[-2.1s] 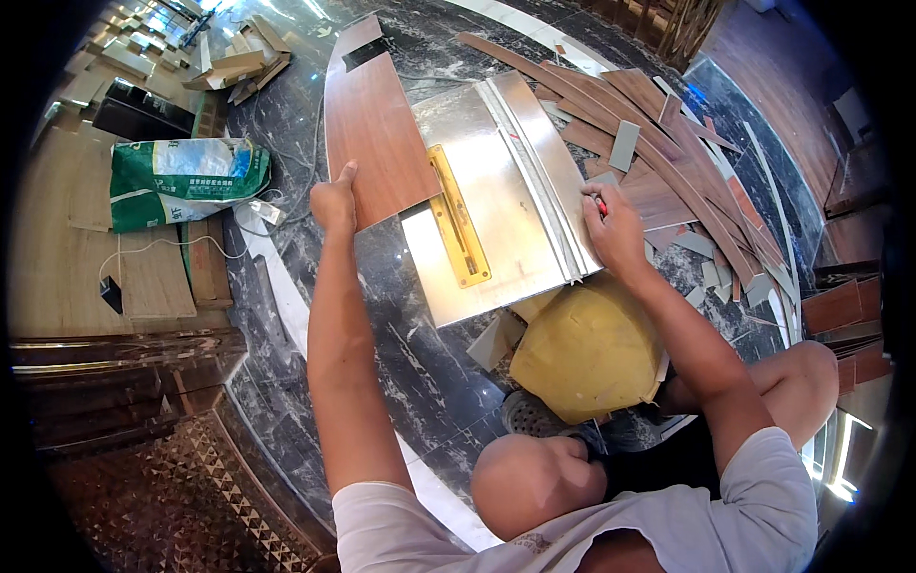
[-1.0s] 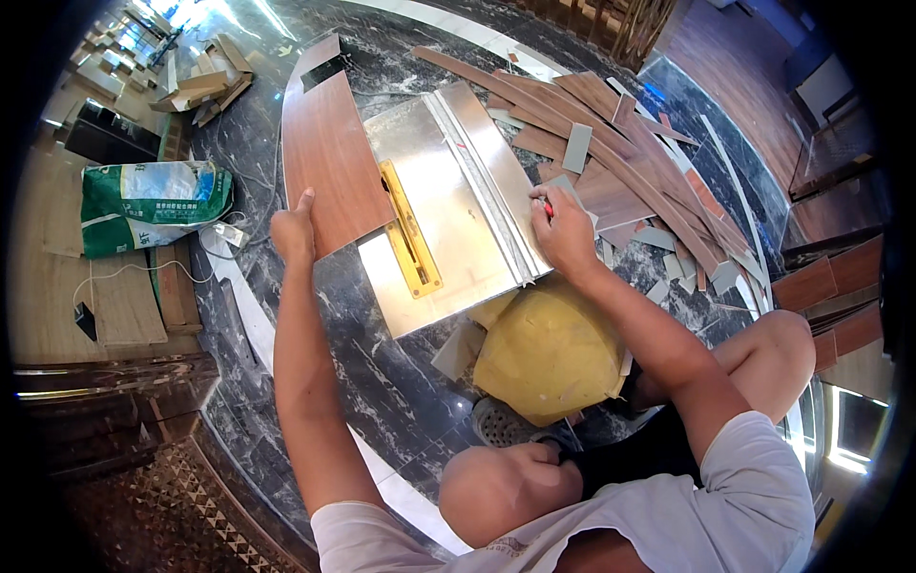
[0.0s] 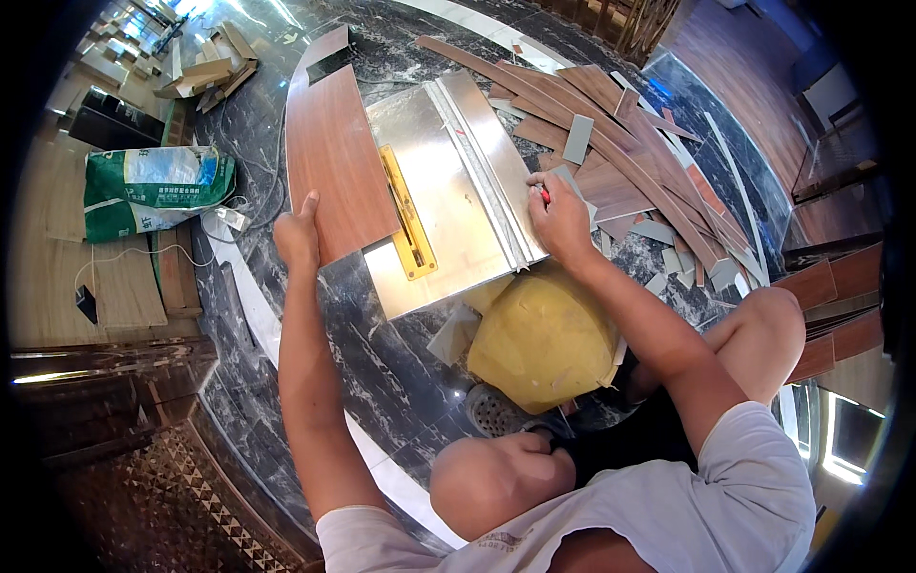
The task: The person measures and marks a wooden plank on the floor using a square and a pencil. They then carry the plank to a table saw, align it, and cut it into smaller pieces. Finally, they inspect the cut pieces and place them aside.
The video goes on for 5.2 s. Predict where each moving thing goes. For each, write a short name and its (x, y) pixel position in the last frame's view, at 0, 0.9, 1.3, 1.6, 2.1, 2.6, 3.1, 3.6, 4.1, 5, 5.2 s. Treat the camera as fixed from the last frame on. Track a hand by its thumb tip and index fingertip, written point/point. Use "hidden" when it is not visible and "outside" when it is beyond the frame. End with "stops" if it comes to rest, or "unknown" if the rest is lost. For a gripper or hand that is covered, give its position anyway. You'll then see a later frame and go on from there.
notched reddish-brown wooden plank: (331, 143) (333, 157) (337, 168) (335, 174) (337, 160) (339, 157) (334, 169) (344, 197) (343, 187) (348, 190) (348, 194)
red pencil: (545, 195) (544, 191) (545, 192) (538, 182) outside (388, 43) (353, 76) hidden hidden (371, 69) (371, 68)
left hand: (315, 193)/(301, 226) (322, 219)/(307, 251) (325, 233)/(314, 265) (322, 238)/(310, 271) (327, 238)/(311, 268) (326, 246)/(302, 257) (325, 276)/(296, 275) (325, 262)/(297, 267) (327, 263)/(299, 266) (348, 296)/(314, 297) (349, 307)/(315, 306)
right hand: (536, 194)/(535, 183) (536, 192)/(534, 181) (536, 192)/(535, 182) (531, 180)/(532, 178) (446, 20)/(452, 22) (401, 56)/(405, 52) (341, 61)/(346, 70) (344, 58)/(339, 62) (342, 55)/(339, 58) (347, 58)/(348, 59) (346, 59)/(348, 61)

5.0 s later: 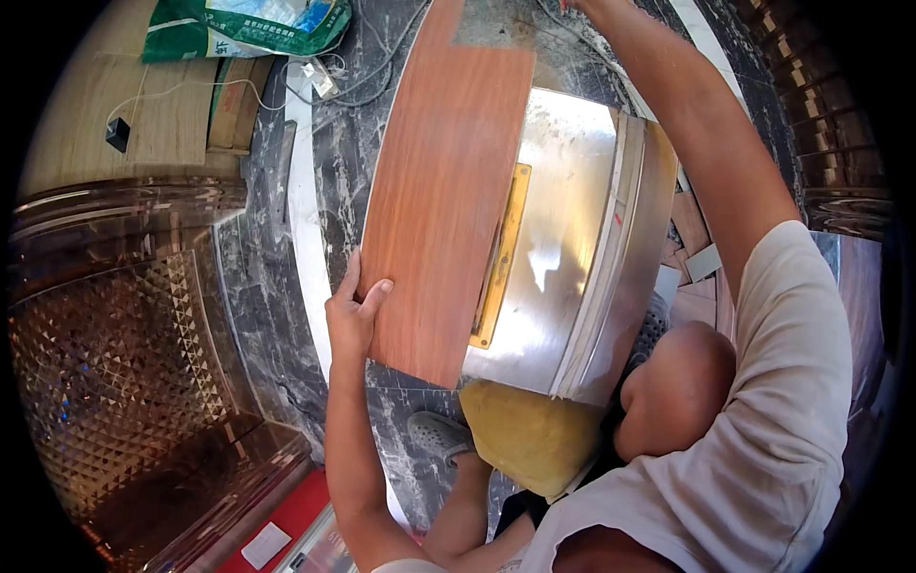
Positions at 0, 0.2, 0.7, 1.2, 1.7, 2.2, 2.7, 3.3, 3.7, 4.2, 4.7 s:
notched reddish-brown wooden plank: (455, 143) (453, 149) (440, 169) (423, 195) (430, 205) (422, 220) (417, 233) (384, 263) (347, 338) (368, 318) (369, 347)
red pencil: (564, 6) (564, 6) (560, 16) (554, 23) (570, 20) (555, 22) (546, 25) (563, 37) (554, 115) (448, 414) (434, 406)
left hand: (390, 280)/(357, 252) (386, 291)/(353, 261) (383, 323)/(351, 293) (378, 357)/(345, 327) (380, 378)/(350, 346) (378, 395)/(348, 364) (378, 411)/(345, 381) (332, 470)/(295, 436) (295, 502)/(267, 466) (314, 474)/(297, 445) (328, 470)/(311, 443)
right hand: outside outside outside (514, 10)/(522, 13) (530, 25)/(536, 28) (526, 42)/(530, 43) (519, 53)/(526, 56) (536, 70)/(540, 75) (522, 152)/(526, 158) (424, 429)/(444, 429) (406, 416)/(415, 413)

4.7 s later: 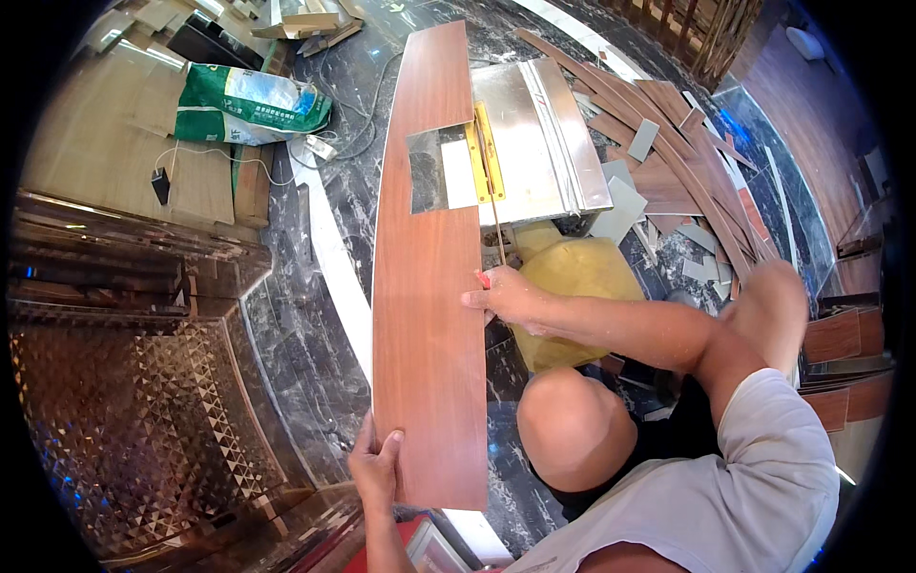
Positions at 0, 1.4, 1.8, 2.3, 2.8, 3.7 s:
notched reddish-brown wooden plank: (415, 241) (428, 263) (429, 269) (432, 278) (420, 293) (414, 299)
red pencil: (484, 279) (502, 305) (506, 312) (511, 314) (515, 332) (514, 352)
left hand: (396, 435)/(371, 411) (433, 449)/(401, 431) (439, 453)/(407, 437) (445, 464)/(412, 449) (451, 491)/(419, 475) (450, 520)/(422, 509)
right hand: (463, 298)/(471, 304) (483, 321)/(488, 322) (486, 327)/(497, 334) (489, 328)/(493, 333) (496, 345)/(504, 353) (493, 369)/(493, 374)

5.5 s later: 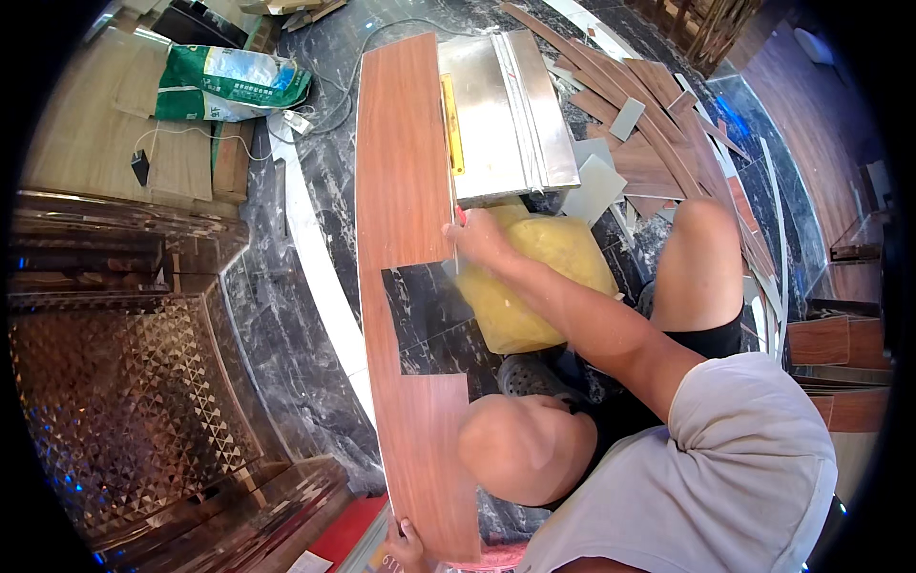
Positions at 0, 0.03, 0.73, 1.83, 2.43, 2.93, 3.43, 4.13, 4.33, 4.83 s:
notched reddish-brown wooden plank: (376, 294) (376, 295) (385, 339) (398, 369) (391, 347) (371, 353) (327, 307) outside (410, 12) (437, 70)
red pencil: (462, 218) (462, 221) (470, 292) (481, 353) (666, 140) (453, 226) (503, 84) (656, 71) (637, 93) (604, 123)
thin wooden offcut strip: (454, 208) (454, 210) (461, 254) (463, 267) (648, 64) (665, 120) hidden hidden hidden hidden
left hand: (406, 521)/(398, 513) (407, 522)/(400, 514) (410, 541)/(404, 539) (405, 528)/(404, 535) (383, 506)/(394, 519) (374, 502)/(385, 518) (331, 445)/(340, 457) unknown
right hand: (446, 230)/(459, 237) (447, 234)/(460, 241) (456, 304)/(470, 311) (466, 369)/(483, 373) (636, 143)/(642, 137) (426, 243)/(429, 241) (446, 72)/(456, 75) (659, 31)/(641, 23) (637, 55)/(625, 52) (599, 92)/(601, 95)

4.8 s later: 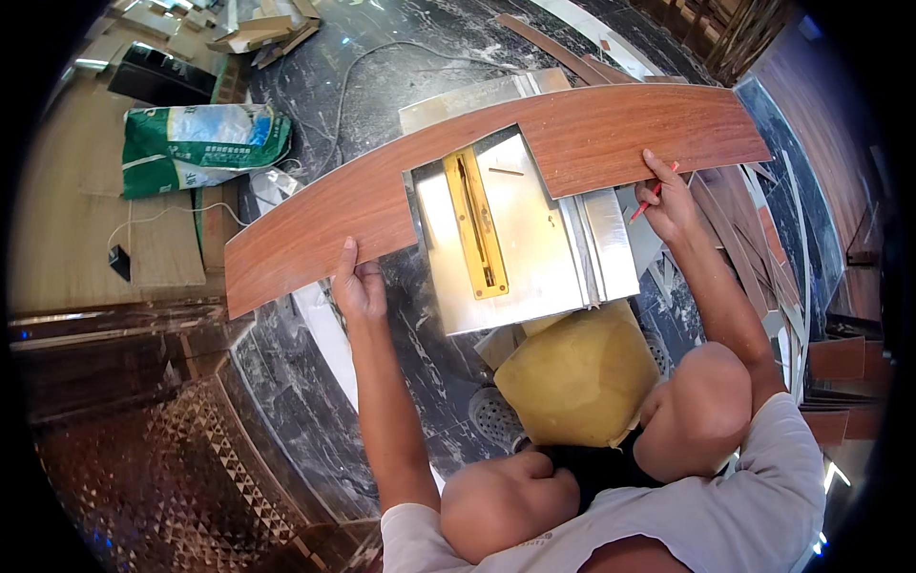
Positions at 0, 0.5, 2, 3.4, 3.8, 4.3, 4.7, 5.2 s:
notched reddish-brown wooden plank: (451, 138) (462, 153) (450, 165) (509, 142) (504, 145) (511, 144) (506, 146) (486, 149)
red pencil: (654, 192) (659, 223) (664, 216) (670, 236) (667, 240) (670, 241) (668, 243) (656, 246)
left hand: (351, 241)/(338, 228) (367, 245)/(358, 232) (355, 260)/(348, 248) (401, 226)/(387, 213) (397, 233)/(383, 220) (407, 233)/(395, 220) (398, 234)/(384, 221) (378, 238)/(368, 226)
right hand: (649, 152)/(650, 155) (655, 185)/(656, 187) (646, 188)/(641, 194) (692, 197)/(690, 200) (688, 201)/(686, 203) (698, 199)/(697, 200) (691, 203)/(688, 204) (672, 204)/(671, 206)

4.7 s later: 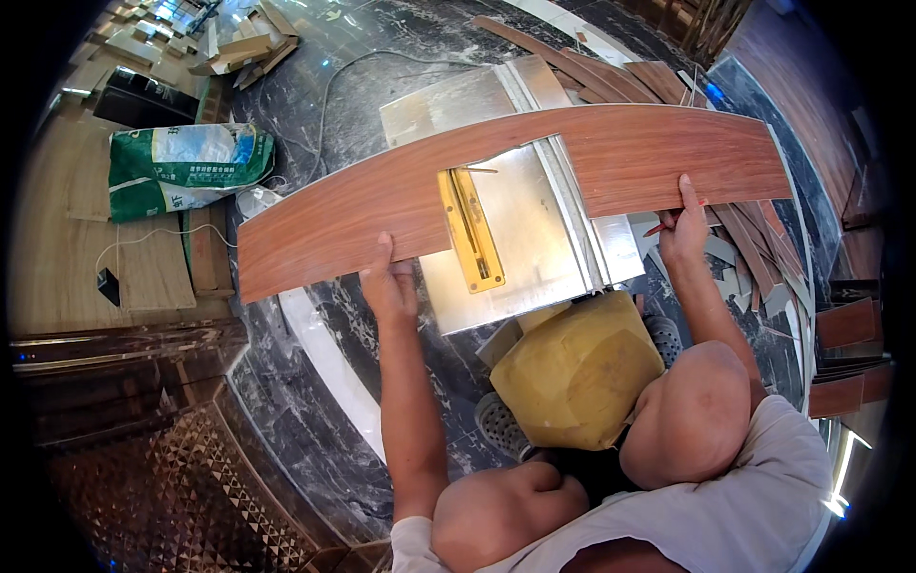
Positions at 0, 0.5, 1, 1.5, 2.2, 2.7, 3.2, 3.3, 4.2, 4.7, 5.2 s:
notched reddish-brown wooden plank: (491, 136) (470, 141) (461, 144) (454, 149) (446, 154) (435, 160) (438, 157) (436, 158) (453, 149) (437, 159) (433, 159)
red pencil: (667, 222) (655, 226) (671, 211) (670, 210) (663, 211) (655, 208) (663, 210) (661, 210) (646, 235) stops
left hand: (386, 237)/(371, 226) (366, 244)/(356, 233) (355, 249)/(349, 238) (348, 257)/(343, 247) (341, 263)/(334, 253) (335, 271)/(329, 259) (341, 266)/(333, 254) (340, 268)/(332, 256) (346, 256)/(339, 245) (332, 268)/(326, 257) (326, 268)/(320, 258)
right hand: (686, 177)/(683, 180) (667, 179)/(666, 183) (658, 185)/(655, 189) (649, 185)/(650, 197) (640, 185)/(631, 196) (632, 186)/(620, 190) (644, 186)/(627, 190) (642, 186)/(625, 187) (673, 181)/(667, 191) (652, 186)/(647, 192) (647, 189)/(639, 202)

